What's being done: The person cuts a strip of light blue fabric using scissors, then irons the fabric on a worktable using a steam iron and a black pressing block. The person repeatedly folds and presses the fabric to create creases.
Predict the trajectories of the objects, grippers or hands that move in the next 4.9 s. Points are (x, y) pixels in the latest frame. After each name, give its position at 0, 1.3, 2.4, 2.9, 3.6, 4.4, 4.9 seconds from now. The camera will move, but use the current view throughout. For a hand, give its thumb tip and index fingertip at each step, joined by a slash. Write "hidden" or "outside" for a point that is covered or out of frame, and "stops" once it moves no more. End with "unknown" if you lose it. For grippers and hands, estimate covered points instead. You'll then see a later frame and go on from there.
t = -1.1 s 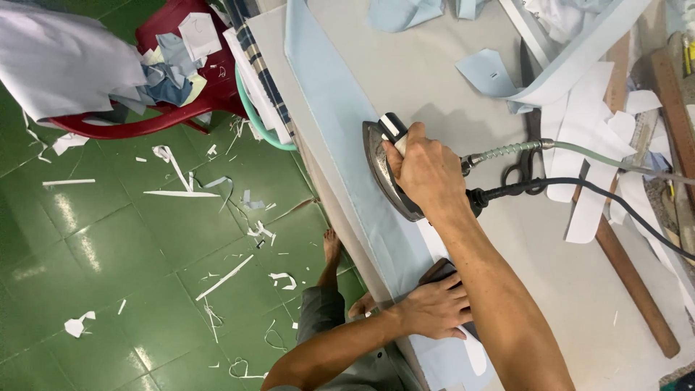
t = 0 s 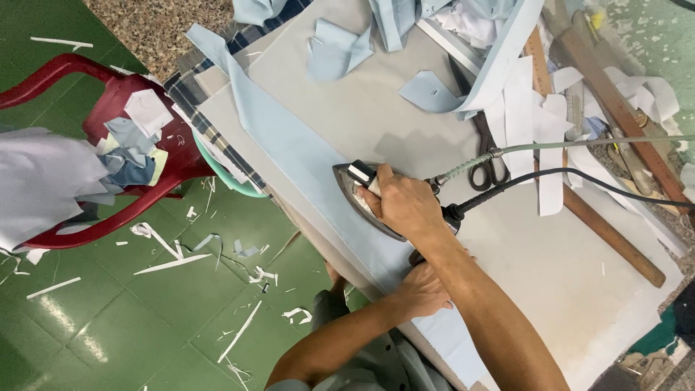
steam iron: (386, 203) (490, 230) (469, 297) (492, 324) stops
black pressing block: (427, 269) (365, 192) (381, 207) (394, 224) (346, 171) (342, 167) (379, 208)
left hand: (462, 310)/(476, 276) (359, 215)/(391, 190) (375, 220)/(399, 200) (381, 247)/(411, 214) (337, 196)/(364, 159) (332, 191)/(361, 156) (369, 233)/(396, 200)
right hand: (360, 192)/(385, 185) (472, 236)/(504, 213) (447, 287)/(465, 281) (476, 315)/(491, 310) (472, 321)/(494, 308) (474, 320)/(492, 307) (474, 316)/(488, 307)

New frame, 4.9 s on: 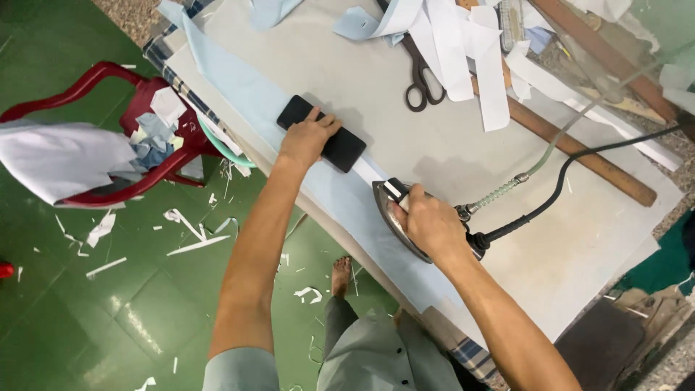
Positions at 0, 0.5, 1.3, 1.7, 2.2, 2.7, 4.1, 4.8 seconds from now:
steam iron: (413, 220) (435, 240) (432, 233) (431, 232) (423, 223) (356, 148) (462, 268) (536, 253)
black pressing block: (321, 134) (347, 164) (301, 112) (300, 112) (301, 114) (260, 82) (378, 189) (424, 221)
left hand: (314, 158)/(338, 125) (340, 190)/(364, 156) (296, 138)/(318, 100) (296, 138)/(317, 101) (296, 138)/(318, 102) (255, 109)/(275, 71) (374, 216)/(399, 183) (417, 243)/(445, 216)
right hand: (394, 210)/(415, 207) (414, 228)/(434, 228) (409, 230)/(434, 220) (413, 230)/(434, 224) (406, 221)/(427, 216) (335, 150)/(360, 145) (446, 264)/(465, 264) (533, 279)/(580, 256)

